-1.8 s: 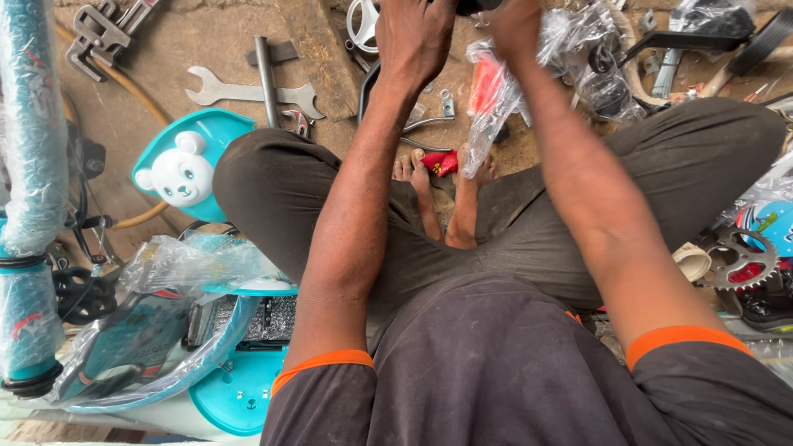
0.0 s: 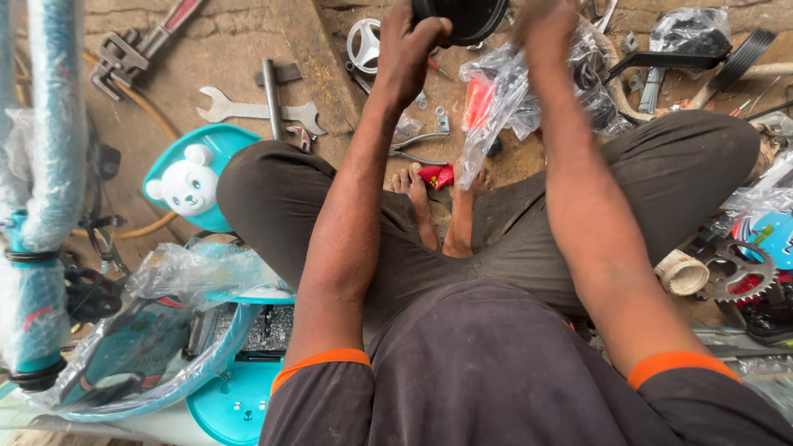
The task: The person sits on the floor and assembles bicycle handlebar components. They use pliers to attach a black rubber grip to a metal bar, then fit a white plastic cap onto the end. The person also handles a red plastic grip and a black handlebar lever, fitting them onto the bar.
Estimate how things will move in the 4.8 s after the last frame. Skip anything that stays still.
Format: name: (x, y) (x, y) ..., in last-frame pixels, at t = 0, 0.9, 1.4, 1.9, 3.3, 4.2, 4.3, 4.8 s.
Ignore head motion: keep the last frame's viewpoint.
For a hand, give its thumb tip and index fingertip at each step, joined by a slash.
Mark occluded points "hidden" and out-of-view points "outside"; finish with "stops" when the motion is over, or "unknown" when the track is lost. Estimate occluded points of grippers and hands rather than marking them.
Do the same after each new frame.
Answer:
black training wheel with bracket: (461, 17) (398, 102) hidden hidden (391, 11) stops
metal pliers: (414, 145) (407, 152) (576, 73) (529, 31) (536, 26) (527, 34) (525, 32) (496, 25)
left hand: (444, 11)/(442, 24) (383, 19)/(390, 31) unknown
right hand: (490, 45)/(482, 33) (422, 160)/(416, 136) (509, 44)/(513, 25) (469, 96)/(464, 43) (489, 92)/(469, 63) (493, 84)/(471, 67) (492, 84)/(470, 66) (505, 53)/(485, 14)

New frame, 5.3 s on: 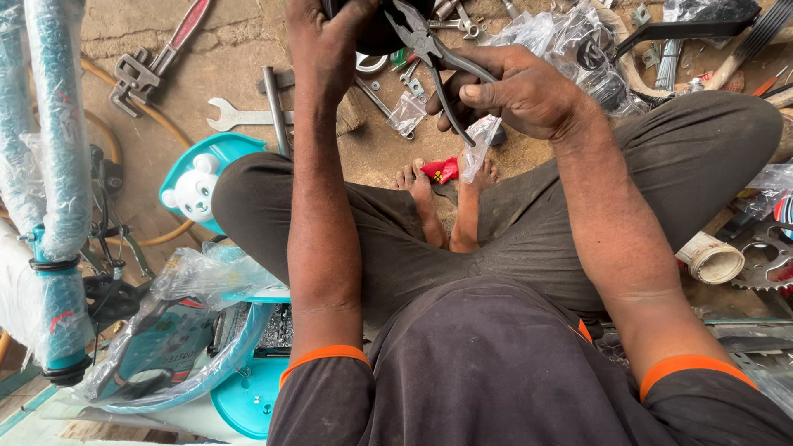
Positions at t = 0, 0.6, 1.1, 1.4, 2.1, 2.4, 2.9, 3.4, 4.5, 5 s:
black training wheel with bracket: (378, 22) (317, 20) (318, 41) (351, 15) outside (384, 9) (380, 17) outside outside outside
metal pliers: (434, 56) (381, 62) (406, 99) (388, 116) stops
white three-spoke wheel cap: (370, 62) (370, 62) (370, 62) (393, 41) outside (375, 9) (373, 15) outside outside outside
left hand: (362, 2)/outside (341, 1)/(331, 11) (273, 23)/(283, 20) (294, 15)/outside outside/(366, 6) outside/(384, 13) outside/(379, 9) outside outside outside
right hand: (464, 97)/(431, 62) (406, 91)/(378, 118) (409, 118)/(426, 114) (357, 60)/(351, 23) outside (389, 20)/outside (392, 20)/outside unknown

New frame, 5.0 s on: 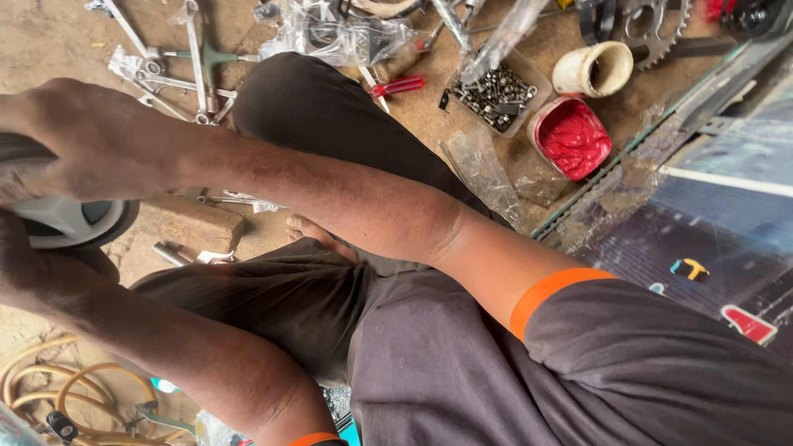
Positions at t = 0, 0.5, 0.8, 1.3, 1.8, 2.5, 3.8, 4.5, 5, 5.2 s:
black training wheel with bracket: (59, 198) (44, 165) (13, 146) hidden hidden hidden outside stops
white three-spoke wheel cap: (68, 221) (78, 196) (11, 154) hidden hidden hidden outside stops
wrapped handlebar with black stem: (384, 7) (384, 7) (384, 7) (384, 7) (384, 7) outside (143, 167) (224, 171) (236, 190) (251, 181)
left hand: (2, 218)/(15, 193) outside outside outside (22, 186)/(35, 187) (70, 155)/(76, 162) (161, 150)/(168, 137) (207, 156)/(128, 156) (218, 142)/(221, 135) (214, 124)/(191, 124)
right hand: (5, 192)/outside (31, 187)/outside (31, 171)/outside unknown

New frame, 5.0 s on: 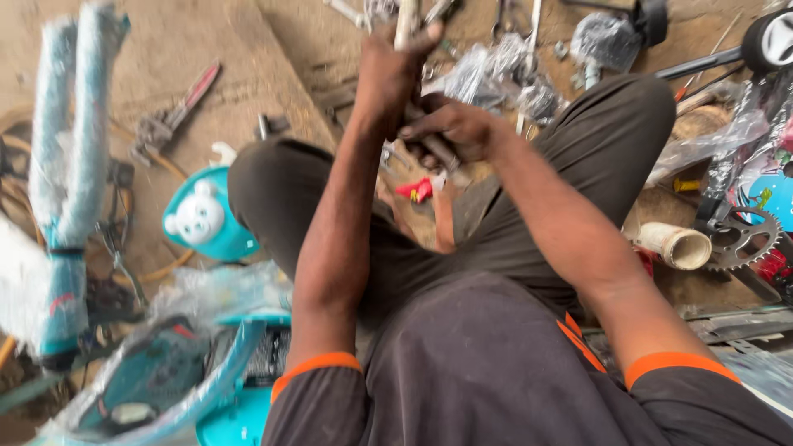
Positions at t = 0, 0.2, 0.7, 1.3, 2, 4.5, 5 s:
wrapped handlebar with black stem: (409, 74) (409, 83) (351, 91) (502, 74) (451, 55) (429, 58) (229, 53)
left hand: (434, 35)/(429, 37) (430, 27)/(411, 16) outside/(321, 8) (436, 71)/(429, 61) (450, 63)/(455, 42) unknown
right hand: (407, 133)/(409, 135) (394, 127)/(394, 118) (424, 222)/(420, 200) unknown

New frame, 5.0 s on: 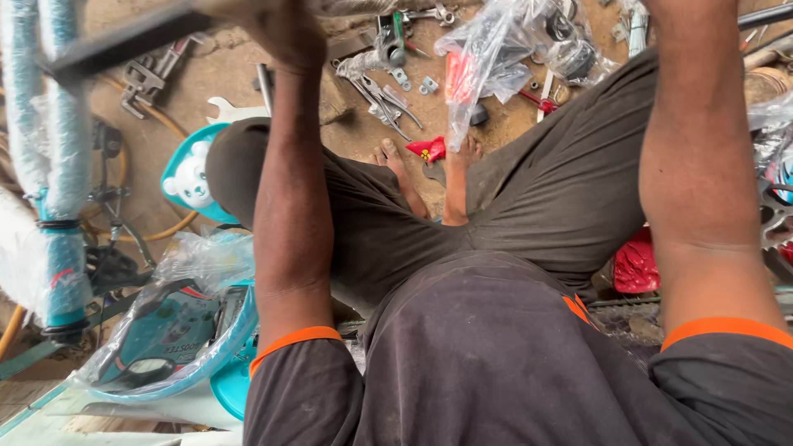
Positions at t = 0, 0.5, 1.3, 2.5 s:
wrapped handlebar with black stem: (186, 20) (394, 27) (347, 65) (317, 94)
clear plastic bag with black part: (486, 52) (486, 52) (486, 52) outside
right hand: (537, 25)/(527, 32) (442, 104)/(445, 98) (453, 45)/(442, 31) outside

